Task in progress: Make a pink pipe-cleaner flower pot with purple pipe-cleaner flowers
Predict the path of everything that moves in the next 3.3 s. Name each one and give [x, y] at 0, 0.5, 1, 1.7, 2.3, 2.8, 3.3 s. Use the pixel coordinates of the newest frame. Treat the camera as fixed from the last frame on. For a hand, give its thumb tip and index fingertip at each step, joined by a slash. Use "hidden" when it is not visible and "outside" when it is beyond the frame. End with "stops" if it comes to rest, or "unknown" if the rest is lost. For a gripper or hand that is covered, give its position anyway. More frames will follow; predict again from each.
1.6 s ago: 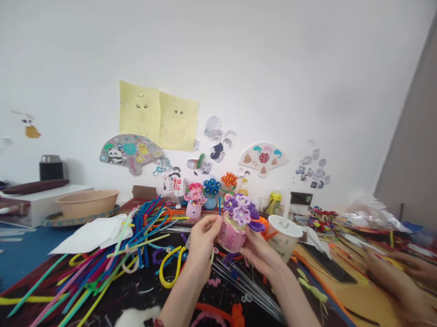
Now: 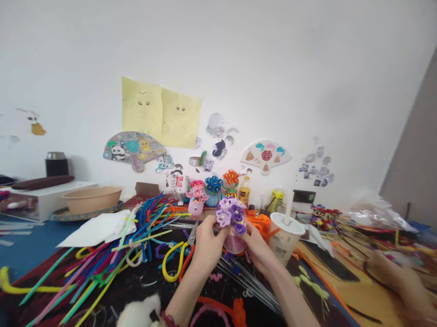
pink pipe-cleaner pot with purple flowers: [234, 226] [235, 227] [236, 218] [229, 215] [229, 215] [229, 216] [225, 213]
left hand: [231, 226]/[228, 226] [231, 224]/[228, 227] [244, 238]/[232, 213] [233, 227]/[218, 210] [233, 228]/[218, 210] [233, 230]/[218, 213] [229, 226]/[214, 211]
right hand: [233, 231]/[233, 220] [234, 229]/[232, 220] [244, 219]/[232, 218] [242, 224]/[239, 223] [244, 224]/[239, 222] [248, 221]/[245, 228] [235, 222]/[228, 215]

